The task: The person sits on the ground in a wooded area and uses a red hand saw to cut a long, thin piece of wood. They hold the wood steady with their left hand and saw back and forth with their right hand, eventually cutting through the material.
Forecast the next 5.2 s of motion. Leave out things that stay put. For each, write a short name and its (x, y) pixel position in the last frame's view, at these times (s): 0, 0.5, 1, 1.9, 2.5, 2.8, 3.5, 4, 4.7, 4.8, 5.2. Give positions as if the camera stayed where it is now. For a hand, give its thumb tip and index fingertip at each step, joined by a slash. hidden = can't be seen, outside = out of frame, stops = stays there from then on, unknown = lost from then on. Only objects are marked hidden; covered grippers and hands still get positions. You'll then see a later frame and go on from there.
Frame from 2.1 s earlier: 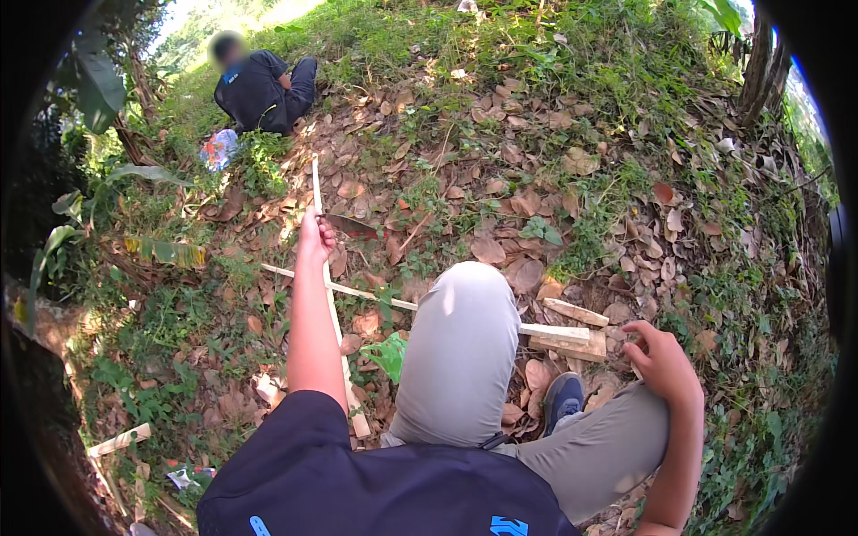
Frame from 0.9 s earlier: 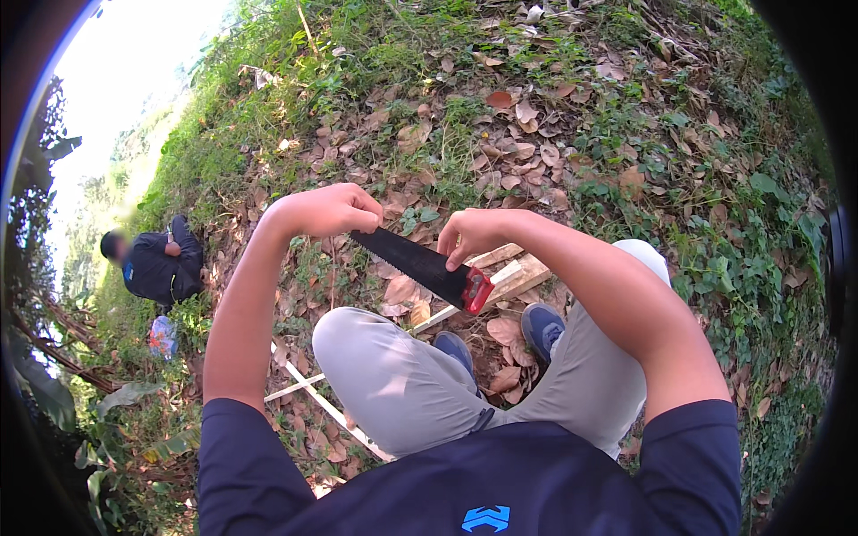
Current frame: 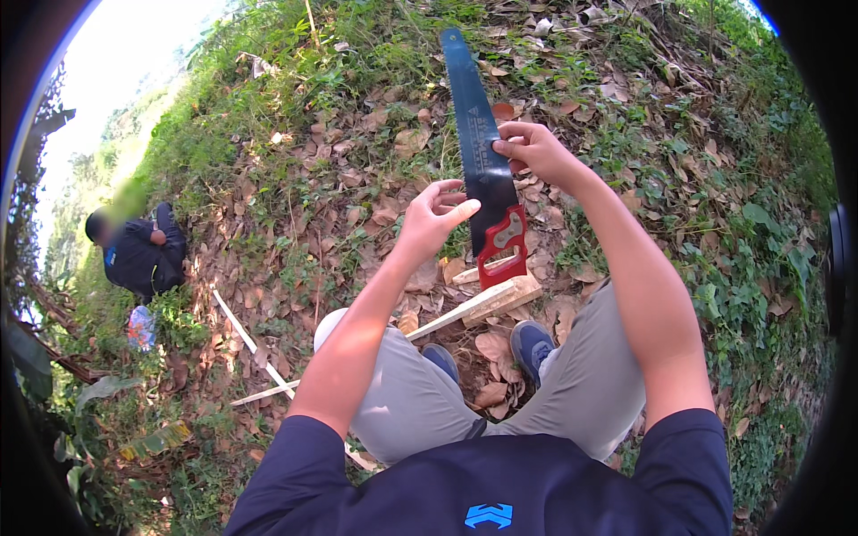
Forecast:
hand saw with red handle: (484, 167) (456, 180) (397, 166) (369, 153) (349, 147) (345, 149) (358, 150) (368, 153) (361, 165) stops
left hand: (473, 201)/(460, 185) (455, 201)/(451, 197) (398, 174)/(399, 178) (372, 177)/(376, 167) (353, 172)/(359, 169) (336, 171)/(357, 167) (344, 171)/(360, 166) (359, 171)/(360, 164) (348, 176)/(349, 178) (349, 176)/(350, 177) (340, 178)/(351, 174)
right hand: (493, 143)/(491, 144) (484, 139)/(483, 144) (481, 160)/(484, 169) (473, 170)/(472, 166) (470, 162)/(467, 147) (470, 160)/(465, 146) (472, 156)/(468, 149) (471, 155)/(467, 152) (459, 170)/(464, 152) stops

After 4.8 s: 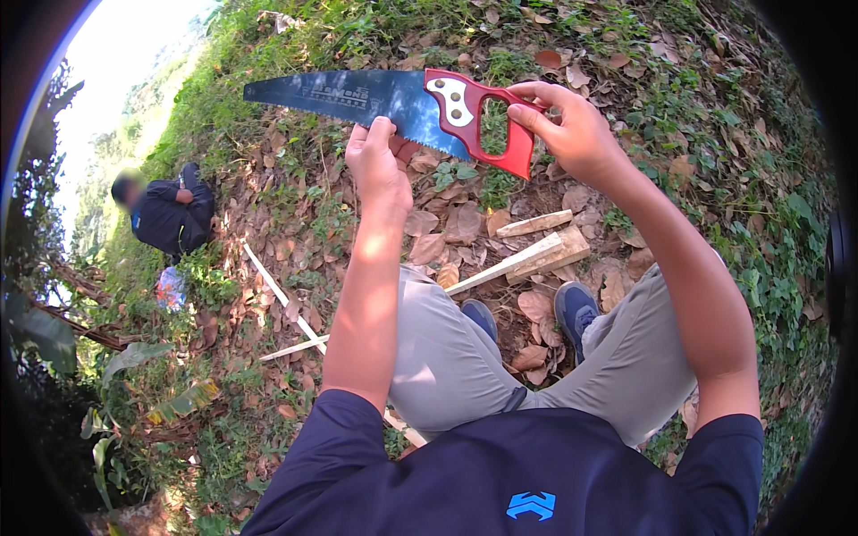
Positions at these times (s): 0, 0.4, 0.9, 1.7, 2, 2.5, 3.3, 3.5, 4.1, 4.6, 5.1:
hand saw with red handle: (398, 103) (402, 103) (389, 101) (369, 95) (385, 101) (386, 108) (399, 80) (397, 93) (388, 111) (416, 108) (436, 106)
left hand: (384, 116)/(386, 118) (373, 119)/(386, 114) (378, 118)/(382, 120) (379, 117)/(379, 108) (386, 117)/(389, 112) (385, 120)/(391, 117) (398, 100)/(399, 101) (403, 104)/(410, 109) (389, 109)/(398, 111) (398, 109)/(407, 114) (383, 108)/(422, 114)
right hand: (513, 111)/(516, 92) (515, 107)/(517, 94) (517, 108)/(517, 91) (516, 114)/(516, 98) (515, 126)/(516, 110) (508, 165)/(490, 129) (540, 92)/(518, 100) (537, 98)/(516, 110) (504, 147)/(505, 99) (510, 154)/(501, 134) (509, 146)/(502, 135)

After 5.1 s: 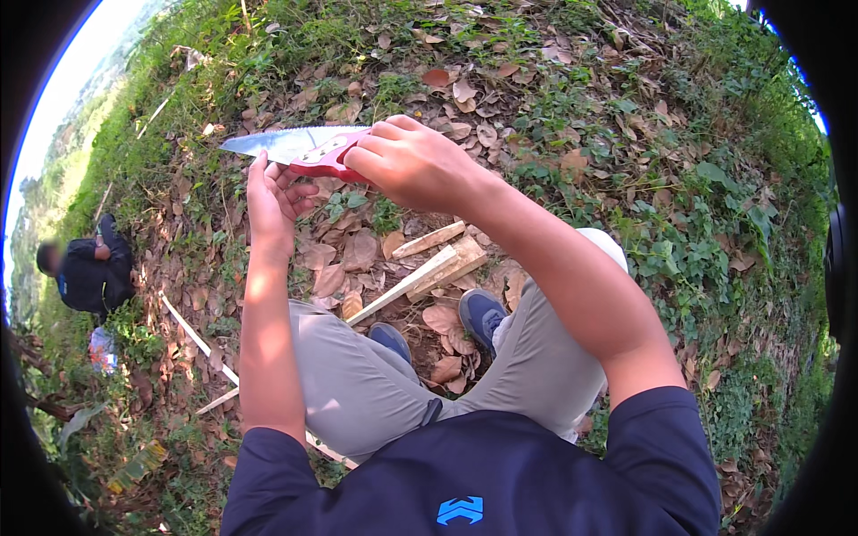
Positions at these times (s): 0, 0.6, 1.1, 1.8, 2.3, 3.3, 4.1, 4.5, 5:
hand saw with red handle: (306, 145) (363, 123) (386, 142) (370, 165) (366, 150) (458, 73) (534, 56) (514, 70) (527, 90)
long wooden strip with a thick block end: (354, 320) (354, 320) (299, 357) (309, 353) (283, 349) (264, 204) (270, 165) (171, 155) (171, 164)
left hand: (261, 152)/(298, 153) (255, 231)/(248, 215) (322, 350)/(320, 343) (350, 337)/(354, 337) (333, 331)/(338, 331) (290, 194)/(297, 189) (292, 144)/(302, 151) (214, 125)/(232, 147) (216, 170)/(219, 189)
right hand: (371, 172)/(362, 163) (413, 133)/(416, 125) (424, 131)/(430, 122) (414, 158)/(421, 146) (409, 150)/(414, 134) (496, 91)/(508, 89) (552, 70)/(564, 84) (537, 76)/(550, 85) (553, 87)/(567, 93)

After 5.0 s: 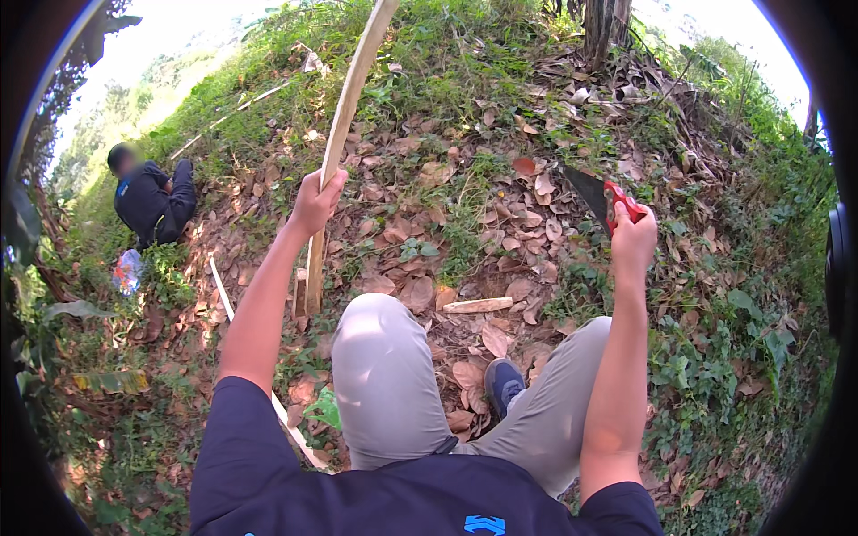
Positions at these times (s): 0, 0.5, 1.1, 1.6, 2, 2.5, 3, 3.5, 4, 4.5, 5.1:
hand saw with red handle: (601, 200) (706, 229) (744, 224) (713, 204) (685, 185) (666, 173) (666, 171) (655, 168) (662, 177) (584, 204) (605, 267)
long wooden strip with a thick block end: (334, 150) (422, 180) (507, 270) (490, 313) (482, 318) (480, 321) (478, 321) (472, 323) (464, 304) (457, 309) (466, 301)
left hand: (344, 172)/(339, 189) (394, 252)/(386, 268) (470, 306)/(454, 315) (380, 346)/(377, 334) (369, 367)/(359, 350) (371, 369)/(364, 350) (367, 374)/(363, 352) (364, 378)/(360, 353) (375, 334)/(373, 312) (382, 329)/(381, 319) (335, 320)/(334, 305)
right hand: (621, 201)/(630, 209) (704, 235)/(704, 249) (721, 236)/(724, 255) (704, 219)/(704, 234) (684, 208)/(685, 220) (672, 201)/(674, 212) (673, 201)/(673, 213) (667, 199)/(669, 208) (672, 200)/(673, 206) (640, 243)/(640, 242) (661, 352)/(657, 353)

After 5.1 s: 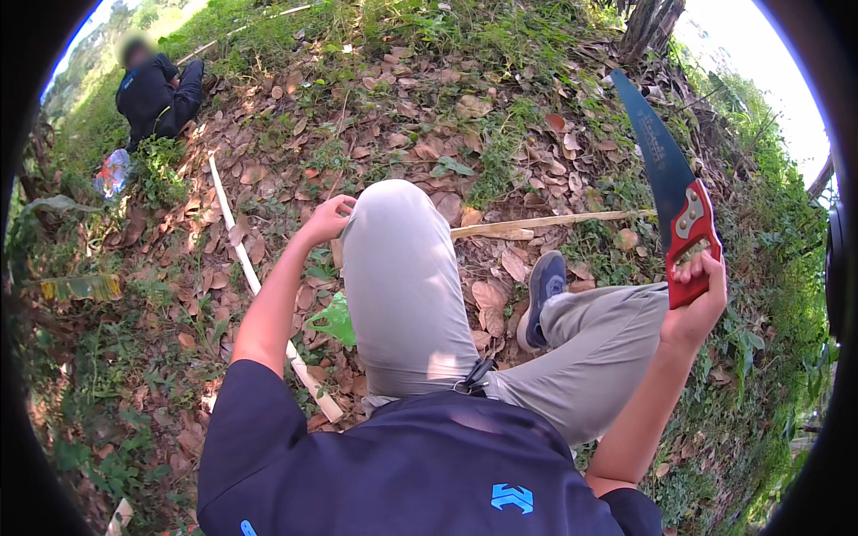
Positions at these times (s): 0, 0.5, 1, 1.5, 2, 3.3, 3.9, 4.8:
hand saw with red handle: (670, 181) (636, 169) (548, 212) (492, 248) (503, 248) (568, 241) (585, 249) (482, 227)
long wooden strip with a thick block end: (485, 228) (485, 228) (485, 228) (485, 220) (492, 220) (520, 173) (543, 182) (479, 203)
left hand: (357, 219)/(356, 205) (315, 206)/(319, 187) (367, 215)/(370, 196) (379, 253)/(380, 233) (380, 249)/(377, 230) (365, 178)/(363, 154) (383, 190)/(378, 168) (386, 227)/(382, 209)
right hand: (707, 252)/(703, 254) (677, 210)/(669, 227) (591, 254)/(579, 267) (516, 279)/(513, 292) (523, 284)/(520, 296) (582, 316)/(575, 318) (583, 317)/(582, 319) (503, 264)/(499, 276)

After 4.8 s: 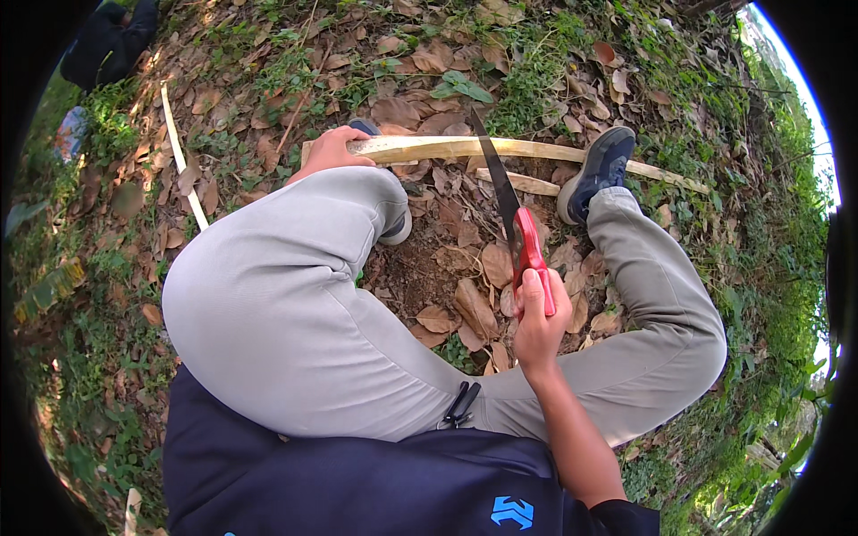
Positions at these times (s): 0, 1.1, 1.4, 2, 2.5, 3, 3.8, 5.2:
hand saw with red handle: (509, 208) (514, 201) (509, 201) (516, 203) (515, 207) (515, 206) (508, 171) (514, 186)
long wooden strip with a thick block end: (503, 146) (533, 146) (523, 142) (523, 146) stops
left hand: (370, 166)/(366, 140) (359, 146)/(370, 118) (418, 137)/(422, 116) (428, 147)/(426, 135) (430, 149)/(427, 137) (444, 150)/(441, 137) stops
right hand: (531, 274)/(521, 286) (535, 248)/(527, 269) (531, 254)/(522, 272) (530, 260)/(522, 274) (534, 263)/(525, 276) (535, 265)/(526, 277) (533, 214)/(528, 237) (546, 235)/(535, 257)

